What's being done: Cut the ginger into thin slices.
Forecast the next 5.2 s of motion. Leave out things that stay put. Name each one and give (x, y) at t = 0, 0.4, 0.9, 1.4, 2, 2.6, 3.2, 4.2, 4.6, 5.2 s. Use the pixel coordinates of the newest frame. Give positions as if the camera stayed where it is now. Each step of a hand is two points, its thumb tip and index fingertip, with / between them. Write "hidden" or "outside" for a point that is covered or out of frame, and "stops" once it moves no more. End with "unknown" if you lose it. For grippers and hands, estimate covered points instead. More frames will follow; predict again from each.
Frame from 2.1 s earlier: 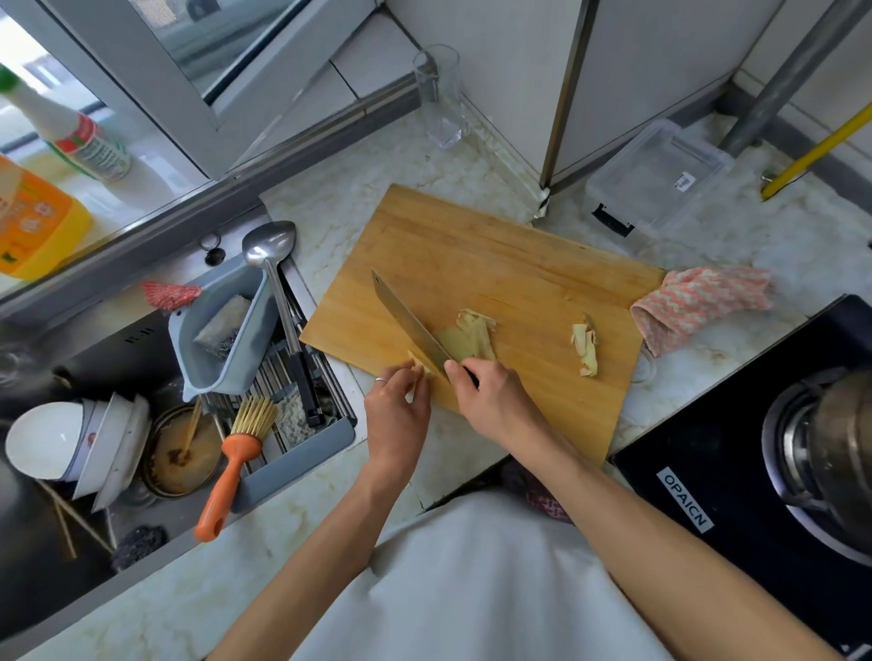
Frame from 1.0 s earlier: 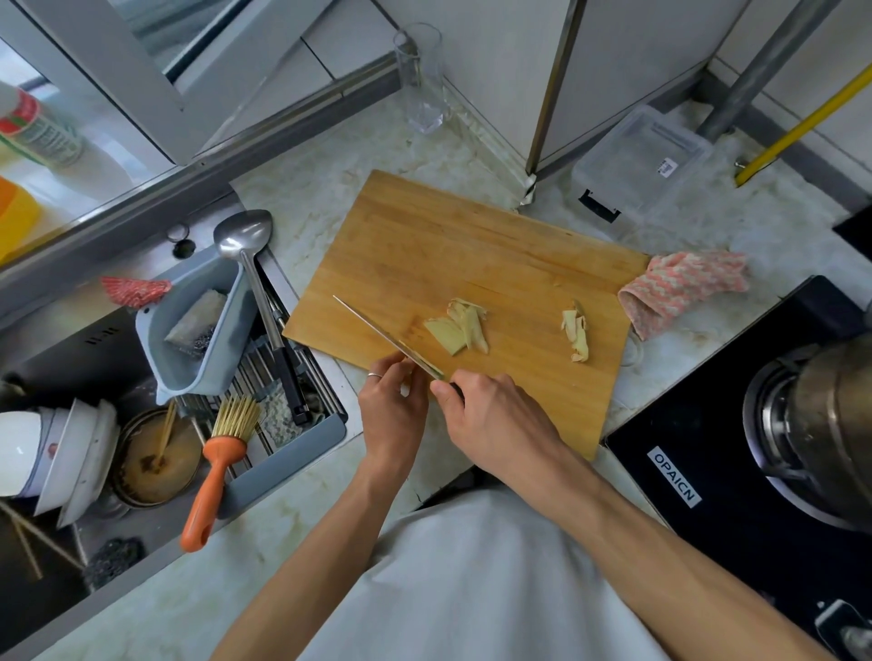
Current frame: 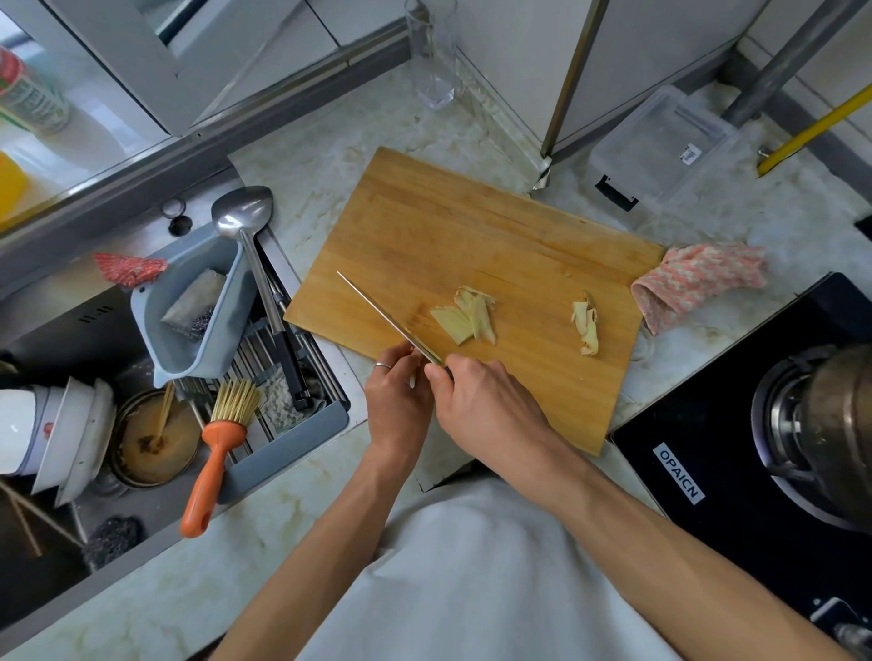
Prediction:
steel cleaver with black handle: (403, 331) (403, 332) (406, 332) (411, 336) (412, 336) (431, 315) (448, 326) (487, 340) (445, 315) (422, 332)
tapered ginger slice: hidden hidden hidden hidden hidden hidden (455, 293) (439, 293) stops
oblong ginger slice: hidden hidden hidden hidden hidden hidden (483, 316) (474, 289) stops
left hand: (415, 376)/(425, 375) (418, 370)/(424, 365) (418, 367)/(425, 364) (417, 365)/(424, 362) (417, 363)/(424, 357) (425, 352)/(425, 344) (461, 330)/(462, 330) (459, 263)/(469, 255) (377, 316)/(385, 307) (423, 344)/(409, 341)
right hand: (427, 361)/(451, 386) (431, 365)/(452, 392) (433, 371)/(454, 397) (442, 381)/(463, 408) (445, 381)/(464, 403) (470, 351)/(487, 380) (476, 364)/(503, 348) (501, 371)/(513, 346) (481, 356)/(484, 369) (453, 356)/(456, 384)

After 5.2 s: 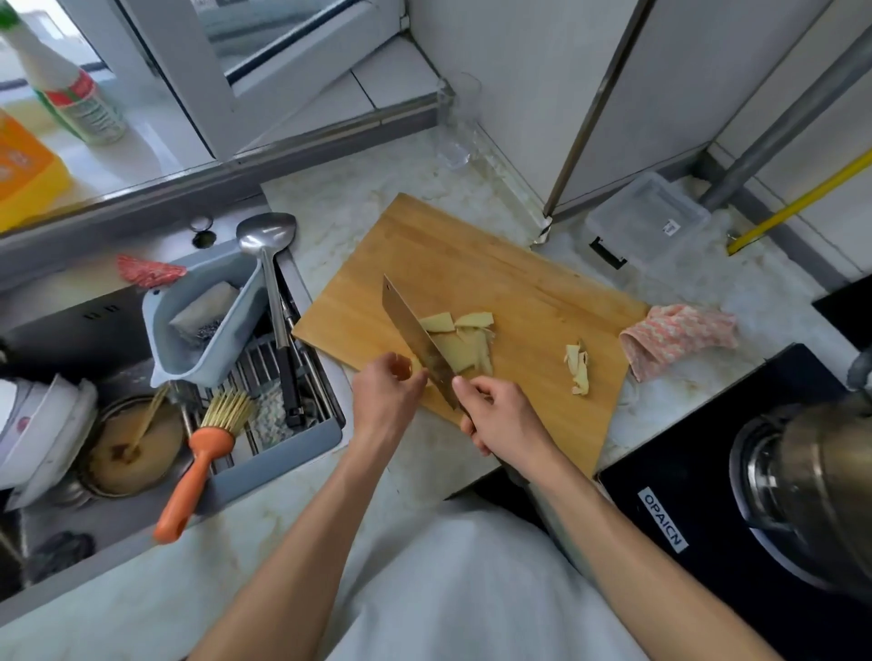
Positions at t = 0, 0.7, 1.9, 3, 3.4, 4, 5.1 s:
left hand: (425, 366)/(411, 364) (430, 375)/(424, 364) (412, 363)/(402, 358) (415, 365)/(413, 362) (416, 365)/(416, 360) (413, 362)/(408, 358) (409, 374)/(411, 368)
right hand: (455, 376)/(455, 405) (465, 375)/(472, 412) (454, 391)/(454, 414) (451, 385)/(464, 414) (441, 382)/(458, 410) (451, 383)/(458, 406) (443, 389)/(463, 421)

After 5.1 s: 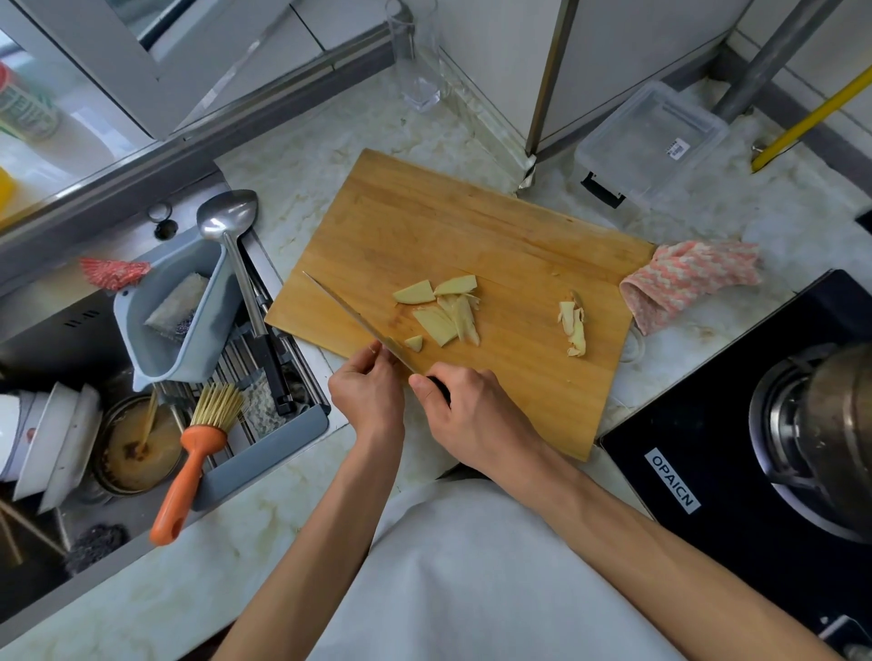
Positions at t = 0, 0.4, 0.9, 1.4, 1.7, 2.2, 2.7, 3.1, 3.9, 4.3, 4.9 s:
steel cleaver with black handle: (377, 335) (373, 329) (369, 327) (385, 332) (382, 336) (377, 334) (375, 329) (367, 323) (380, 329) (416, 329) (431, 310)
peeled ginger chunk: (383, 348) (382, 348) (384, 348) (387, 342) (386, 342) (386, 342) (386, 342) (385, 342) (387, 341) (402, 339) (393, 330)
left hand: (388, 353)/(391, 346) (387, 354)/(390, 349) (386, 352)/(382, 344) (391, 344)/(387, 340) (391, 347)/(389, 343) (393, 343)/(390, 336) (390, 345)/(390, 338) (382, 351)/(389, 344) (384, 341)/(399, 339) (397, 338)/(401, 334) (397, 327)/(392, 324)
right hand: (414, 373)/(441, 404) (408, 367)/(434, 397) (400, 357)/(424, 384) (424, 368)/(444, 397) (420, 373)/(442, 403) (423, 376)/(451, 409) (416, 370)/(447, 403) (407, 363)/(435, 395) (423, 370)/(444, 403) (455, 360)/(476, 401) (470, 335)/(475, 371)

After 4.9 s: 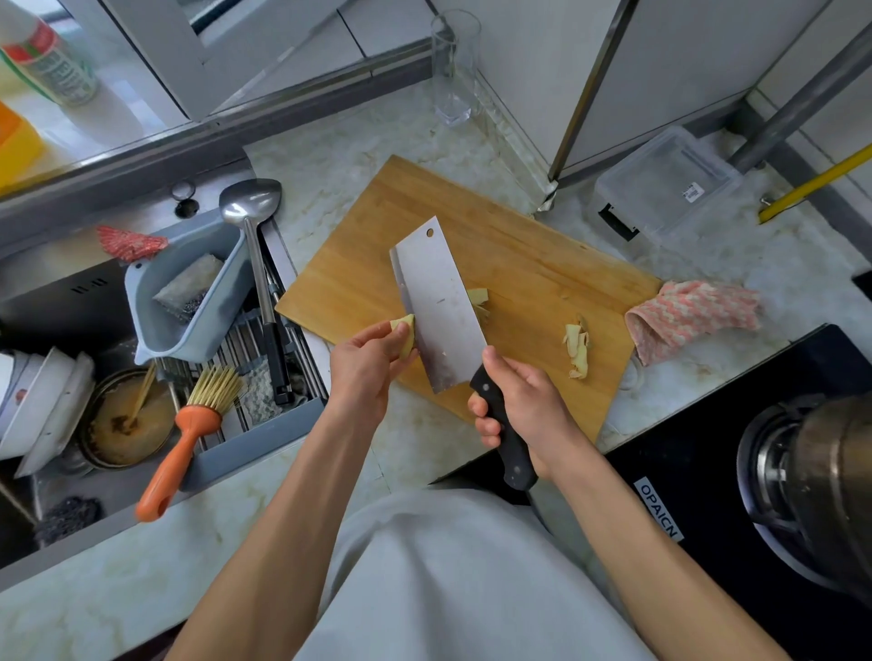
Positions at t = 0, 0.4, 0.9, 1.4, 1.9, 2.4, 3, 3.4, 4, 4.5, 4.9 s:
steel cleaver with black handle: (446, 316) (449, 314) (446, 317) (413, 324) (403, 335) (398, 327) (393, 325) (388, 321) (383, 310) (439, 289) (449, 306)
left hand: (408, 330)/(403, 327) (412, 335)/(409, 331) (405, 331)/(398, 326) (392, 335)/(389, 324) (389, 342)/(391, 332) (390, 343)/(397, 331) (387, 342)/(396, 330) (383, 342)/(390, 331) (384, 342)/(391, 334) (380, 343)/(377, 321) (404, 347)/(406, 316)
right hand: (481, 345)/(482, 381) (483, 346)/(484, 382) (479, 348)/(479, 384) (442, 361)/(456, 405) (428, 376)/(442, 416) (422, 378)/(444, 415) (415, 378)/(435, 411) (413, 369)/(433, 404) (410, 352)/(425, 388) (465, 315)/(466, 355) (475, 340)/(478, 379)

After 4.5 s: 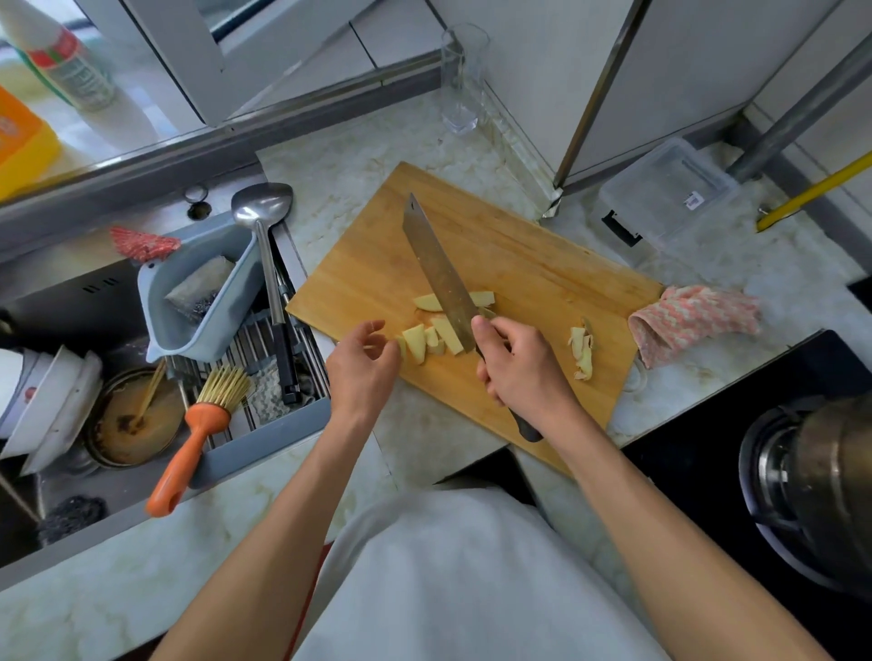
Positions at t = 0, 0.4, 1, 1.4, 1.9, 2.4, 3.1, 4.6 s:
steel cleaver with black handle: (450, 289) (459, 306) (449, 315) (423, 326) (414, 312) (424, 328) (414, 319) (415, 312)
peeled ginger chunk: (413, 342) (414, 337) (399, 328) (390, 323) (407, 324) (409, 332) stops
left hand: (390, 343)/(386, 322) (413, 347)/(414, 318) (396, 335)/(399, 329) (401, 328)/(403, 314) (407, 324)/(404, 321) (405, 331)/(404, 323) (406, 334)/(415, 326) (407, 337)/(410, 327)
right hand: (476, 315)/(476, 354) (484, 339)/(486, 378) (476, 347)/(478, 385) (449, 353)/(456, 388) (438, 356)/(452, 395) (449, 363)/(458, 401) (438, 368)/(460, 409) (432, 362)/(449, 401)

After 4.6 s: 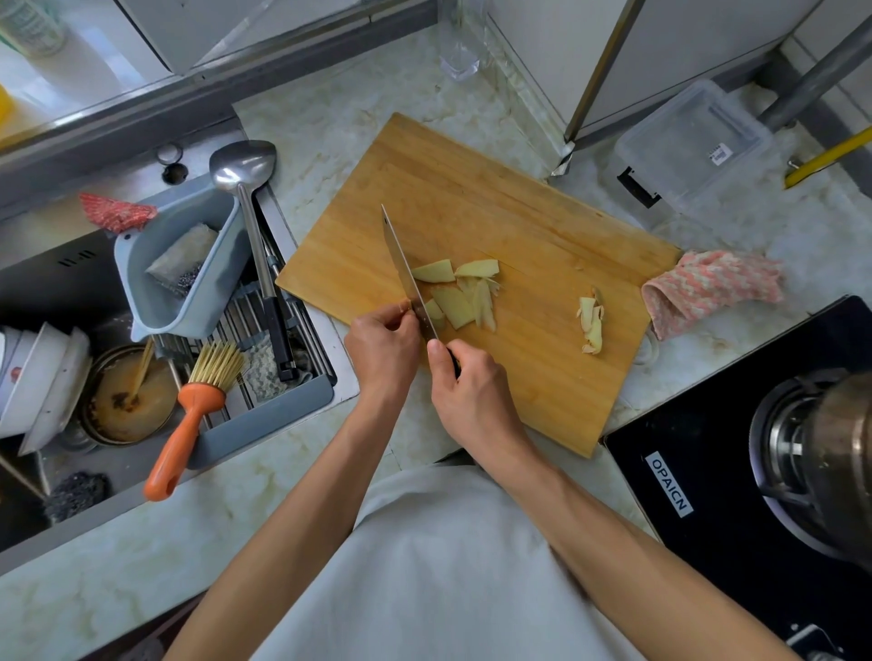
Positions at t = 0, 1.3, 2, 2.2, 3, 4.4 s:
steel cleaver with black handle: (414, 288) (401, 267) (463, 299) (462, 278) (462, 272) (500, 285)
peeled ginger chunk: (410, 309) (408, 308) (392, 313) (417, 311) hidden hidden
left hand: (405, 312)/(409, 301) (406, 313)/(406, 301) (397, 317)/(395, 290) (418, 326)/(427, 289) (392, 293)/(402, 278) (432, 317)/(432, 314)
right hand: (433, 341)/(452, 383) (424, 322)/(431, 359) (480, 327)/(480, 345) (488, 326)/(486, 339) (488, 325)/(483, 345) (522, 336)/(514, 359)

